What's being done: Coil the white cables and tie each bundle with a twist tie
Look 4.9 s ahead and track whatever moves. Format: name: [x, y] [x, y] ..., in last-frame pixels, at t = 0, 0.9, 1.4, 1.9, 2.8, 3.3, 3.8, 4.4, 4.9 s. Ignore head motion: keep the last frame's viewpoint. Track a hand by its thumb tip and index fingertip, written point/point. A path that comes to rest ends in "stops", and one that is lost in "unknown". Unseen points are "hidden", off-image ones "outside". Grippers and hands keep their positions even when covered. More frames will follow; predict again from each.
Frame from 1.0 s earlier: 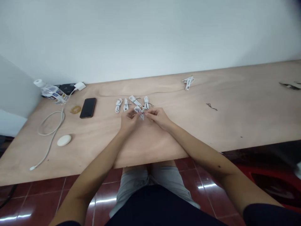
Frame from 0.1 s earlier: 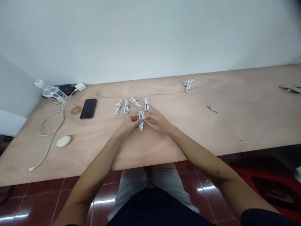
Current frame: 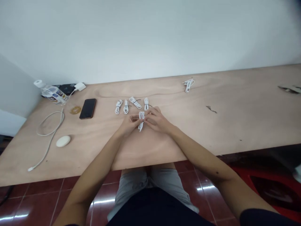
white USB cable: [142, 121] [142, 117] [143, 120] [140, 115] [146, 120] [149, 127] [143, 118] [143, 124] [147, 134]
black twist tie: [143, 121] [144, 116] [145, 119] [143, 116] [148, 119] [155, 120] [161, 126] [164, 127] [167, 128]
left hand: [145, 121]/[147, 117] [143, 117]/[144, 113] [144, 119]/[146, 116] [141, 114]/[141, 111] [145, 124]/[140, 119] [146, 132]/[147, 126] [142, 120]/[143, 113] [141, 127]/[138, 121] [134, 139]/[136, 140]
right hand: [145, 122]/[145, 122] [148, 114]/[148, 114] [148, 116]/[147, 116] [145, 119]/[146, 119] [146, 119]/[146, 117] [156, 115]/[155, 117] [161, 120]/[161, 120] [154, 123]/[153, 123] [166, 123]/[164, 120]

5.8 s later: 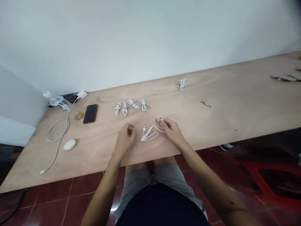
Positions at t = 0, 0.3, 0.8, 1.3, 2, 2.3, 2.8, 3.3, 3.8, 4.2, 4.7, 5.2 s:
white USB cable: [150, 133] [149, 130] [144, 131] [144, 127] [132, 132] [136, 129] [140, 132] [140, 129] [144, 129] stops
left hand: [135, 132]/[136, 129] [145, 137]/[147, 132] [138, 137]/[139, 137] [144, 135]/[147, 135] [112, 127]/[114, 130] [86, 129]/[88, 132] [83, 132]/[83, 133] [140, 144]/[140, 140] [146, 143]/[144, 141] [145, 143]/[144, 141] [146, 144]/[145, 142] [131, 137]/[135, 130]
right hand: [161, 121]/[158, 122] [153, 129]/[155, 123] [148, 124]/[146, 117] [151, 116]/[148, 116] [178, 105]/[175, 107] [202, 99]/[197, 102] [206, 104]/[199, 107] [154, 141]/[153, 139] [147, 142]/[148, 140] [147, 142]/[148, 141] [147, 143]/[148, 143] [153, 135]/[153, 126]

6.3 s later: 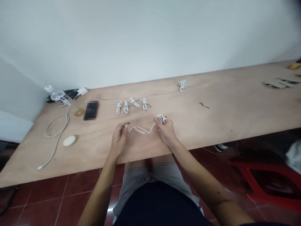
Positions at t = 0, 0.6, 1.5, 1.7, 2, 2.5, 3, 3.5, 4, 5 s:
white USB cable: [149, 129] [142, 129] [157, 122] [151, 126] [153, 130] [151, 129] [157, 128] [155, 128] [156, 136] hidden
right hand: [154, 118]/[157, 122] [147, 131]/[156, 135] [152, 114]/[158, 114] [148, 126]/[150, 121] [146, 139]/[157, 137] [147, 121]/[145, 123] [152, 120]/[149, 124] [152, 121]/[149, 127] [152, 130]/[152, 131] [168, 125]/[168, 127]

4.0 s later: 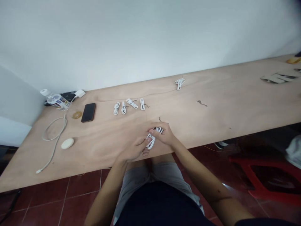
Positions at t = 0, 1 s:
right hand: [149, 131]/[149, 132] [166, 125]/[165, 127]

